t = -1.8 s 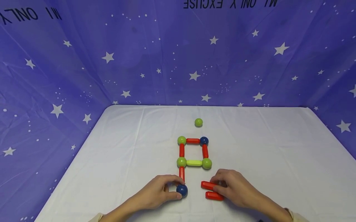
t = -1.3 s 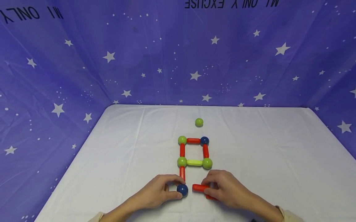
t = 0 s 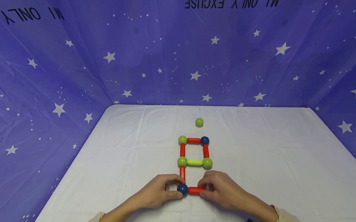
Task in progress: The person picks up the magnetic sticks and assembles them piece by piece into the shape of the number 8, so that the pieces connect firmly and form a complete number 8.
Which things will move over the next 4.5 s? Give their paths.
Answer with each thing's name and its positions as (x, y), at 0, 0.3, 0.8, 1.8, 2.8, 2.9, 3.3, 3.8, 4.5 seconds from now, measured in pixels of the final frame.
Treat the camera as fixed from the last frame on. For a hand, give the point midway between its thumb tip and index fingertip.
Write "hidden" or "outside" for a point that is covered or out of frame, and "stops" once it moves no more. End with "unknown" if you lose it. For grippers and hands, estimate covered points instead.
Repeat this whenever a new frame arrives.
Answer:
green magnetic ball: (200, 123) (200, 123) (200, 123) (200, 123) (198, 122) (199, 122) (198, 122) (195, 135) (202, 168)
right hand: (198, 194) (202, 188) (210, 165) (201, 120) (198, 121) (198, 121) (198, 122) (195, 137) (201, 171)

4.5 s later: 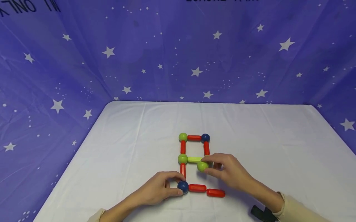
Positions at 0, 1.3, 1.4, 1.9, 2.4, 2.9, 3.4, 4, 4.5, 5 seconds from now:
green magnetic ball: (202, 166) (211, 184) (212, 186) stops
red magnetic stick: (216, 193) (216, 195) (216, 196) (219, 202) (218, 201) (218, 201) (219, 201) (219, 199) (222, 178) (219, 170)
right hand: (202, 169) (209, 186) (209, 187) (209, 190) (210, 190) (217, 198) (215, 205) (216, 201) (220, 182) (218, 172)

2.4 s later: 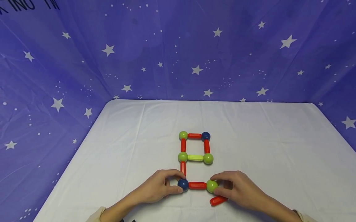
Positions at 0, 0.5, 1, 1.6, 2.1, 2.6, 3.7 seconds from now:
red magnetic stick: (219, 200) (219, 200) (219, 199) (219, 197) (222, 177) (220, 168) hidden
right hand: (210, 188) (218, 196) (215, 203) (216, 199) (220, 181) (219, 171) unknown

